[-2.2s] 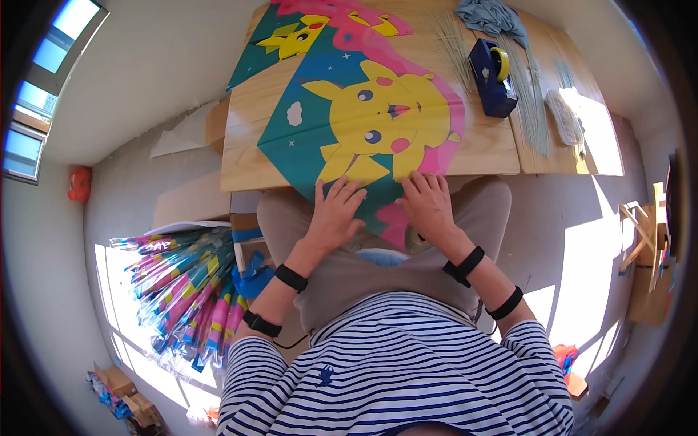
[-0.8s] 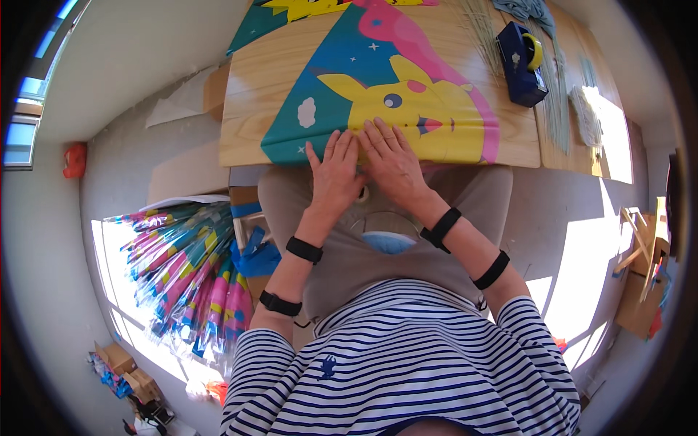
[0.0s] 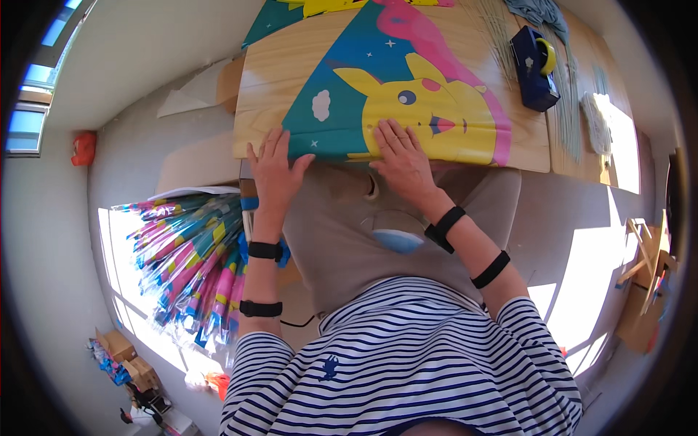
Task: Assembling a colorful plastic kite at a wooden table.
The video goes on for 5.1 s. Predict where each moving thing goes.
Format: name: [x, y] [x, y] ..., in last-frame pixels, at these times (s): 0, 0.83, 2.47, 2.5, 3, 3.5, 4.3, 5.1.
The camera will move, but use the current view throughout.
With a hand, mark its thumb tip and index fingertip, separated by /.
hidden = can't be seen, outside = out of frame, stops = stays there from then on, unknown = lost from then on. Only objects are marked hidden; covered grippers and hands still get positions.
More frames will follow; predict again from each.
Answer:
left hand: [305, 159]/[283, 133] [355, 169]/[343, 136] [352, 177]/[341, 139] [352, 177]/[341, 139] unknown
right hand: [378, 165]/[381, 131] [489, 150]/[507, 133] [549, 143]/[552, 144] [555, 142]/[557, 142] [556, 136]/[554, 134] [561, 133]/[559, 130] [564, 128]/[562, 127] [560, 125]/[562, 126]

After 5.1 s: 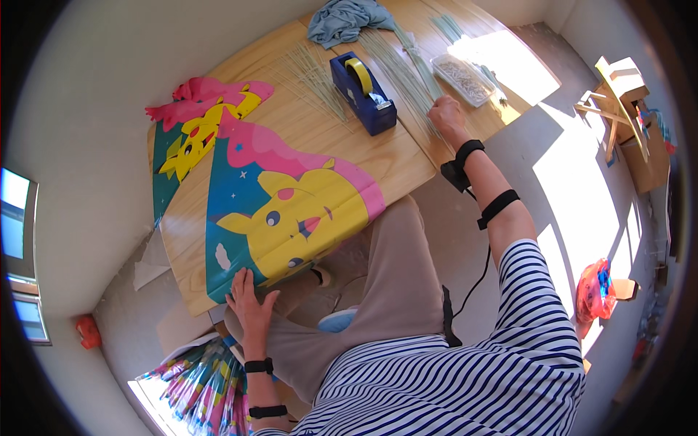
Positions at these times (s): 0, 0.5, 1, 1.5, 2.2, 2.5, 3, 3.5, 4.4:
thin kite stick: [420, 87] [285, 168] [276, 246] [282, 244] stops
left hand: [275, 296]/[250, 273] [276, 290]/[250, 270] [256, 280]/[247, 270] [261, 257]/[260, 256] stops
right hand: [431, 111]/[434, 109] [367, 165]/[369, 165] [326, 216]/[320, 218] [327, 212]/[324, 210] [356, 199]/[355, 196] [354, 198]/[356, 194] stops

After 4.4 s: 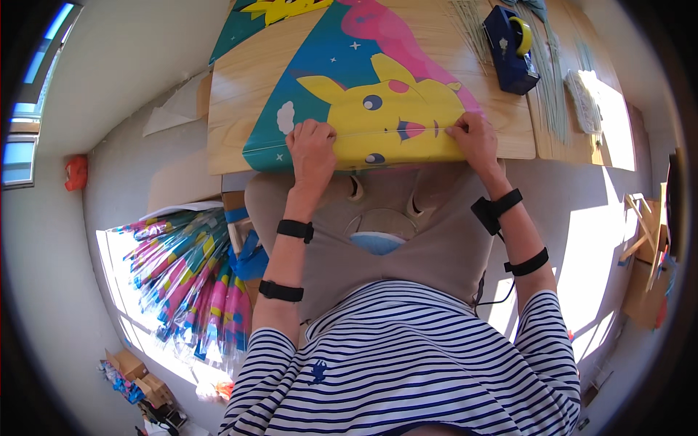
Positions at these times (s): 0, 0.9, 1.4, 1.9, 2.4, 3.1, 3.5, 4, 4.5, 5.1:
thin kite stick: [365, 133] [370, 133] [367, 142] [371, 170] [382, 165] [418, 120] [417, 108] [396, 120] [420, 119] [517, 164]
strip of clear tape: hidden hidden hidden hidden hidden hidden hidden hidden [523, 73] [532, 200]
left hand: [330, 137]/[332, 135] [331, 145]/[333, 137] [342, 170]/[343, 164] [361, 174]/[363, 169] [374, 167]/[376, 160] [362, 57]/[372, 54] [410, 107]/[412, 108] [397, 128]/[398, 129] [422, 133]/[423, 134] [517, 172]/[519, 172]
right hand: [449, 129]/[458, 129] [477, 89]/[483, 93] [535, 98]/[536, 100] [538, 119]/[537, 114] [547, 119]/[547, 123] [479, 239]/[485, 239] [469, 218]/[473, 217] [532, 77]/[533, 75] [530, 69]/[533, 75] [533, 281]/[528, 284]

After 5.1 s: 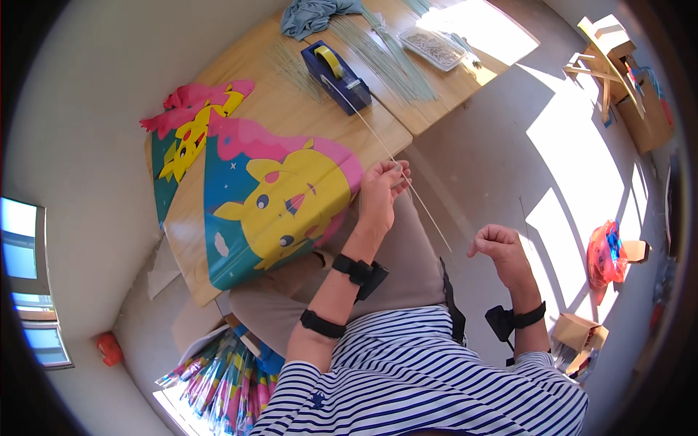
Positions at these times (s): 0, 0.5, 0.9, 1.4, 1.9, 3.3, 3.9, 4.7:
thin kite stick: [393, 161] [350, 107] [368, 159] [403, 172] [396, 175] [370, 119] [387, 156] [401, 169]
strip of clear tape: [423, 180] [427, 167] [435, 184] [431, 189] [424, 182] [403, 160] [400, 172] [406, 176]
left hand: [398, 168]/[399, 166] [338, 99]/[339, 97] [359, 151]/[361, 149] [399, 168]/[399, 166] [393, 175]/[394, 174] [328, 68]/[325, 69] [348, 92]/[348, 96] [347, 95]/[344, 95]
right hand: [479, 242]/[478, 248] [497, 253]/[495, 257] [489, 252]/[488, 257] [477, 257]/[475, 260] [479, 257]/[479, 261] [466, 262]/[465, 264] [462, 258]/[462, 261] [467, 256]/[466, 258]

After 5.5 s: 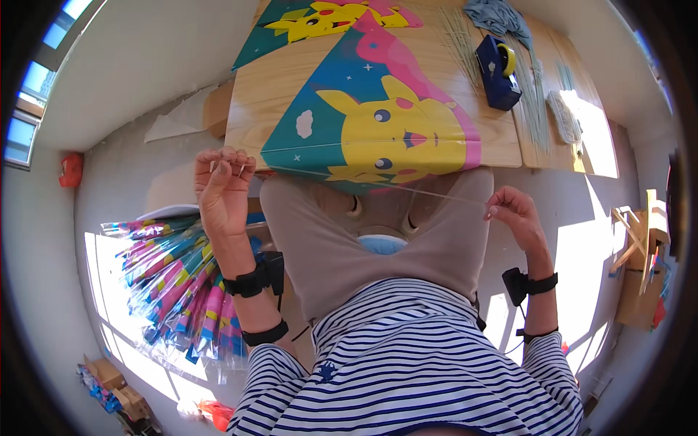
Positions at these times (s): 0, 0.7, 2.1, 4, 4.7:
thin kite stick: [365, 184] [341, 181] [364, 142] stops
strip of clear tape: [365, 184] [341, 181] [354, 142] stops
left hand: [224, 165]/[216, 159] [217, 177]/[208, 171] [246, 152]/[240, 146] [252, 155]/[246, 149] [251, 154]/[244, 148]
right hand: [492, 209]/[493, 208] [486, 173]/[483, 164] [459, 132]/[457, 122] [447, 136]/[445, 132] [444, 139]/[445, 136]

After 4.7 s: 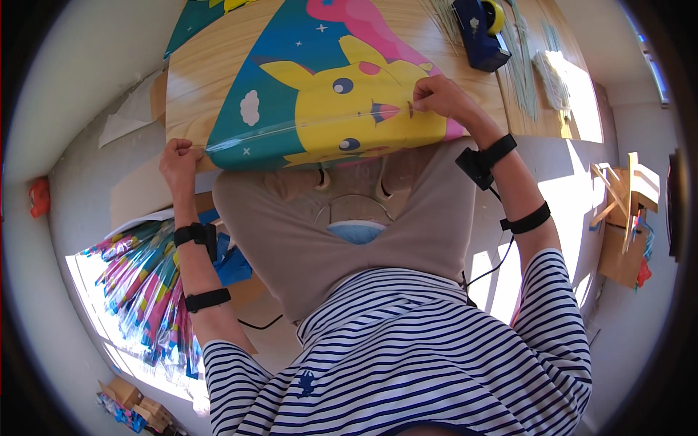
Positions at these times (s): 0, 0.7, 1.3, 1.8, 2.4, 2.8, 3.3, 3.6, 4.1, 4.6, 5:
left hand: [198, 151]/[189, 145] [201, 150]/[191, 145] [197, 150]/[189, 144] [196, 152]/[188, 146] [196, 150]/[189, 144] [198, 151]/[190, 145] [200, 150]/[190, 146] [195, 156]/[184, 155] [281, 170]/[247, 141] stops
right hand: [417, 106]/[418, 102] [424, 104]/[426, 102] [420, 102]/[425, 107] [412, 106]/[425, 109] [410, 107]/[422, 104] [413, 106]/[423, 103] [411, 104]/[423, 106] [414, 105]/[424, 105] [417, 105]/[427, 104] [415, 107]/[428, 108] [444, 98]/[454, 101]

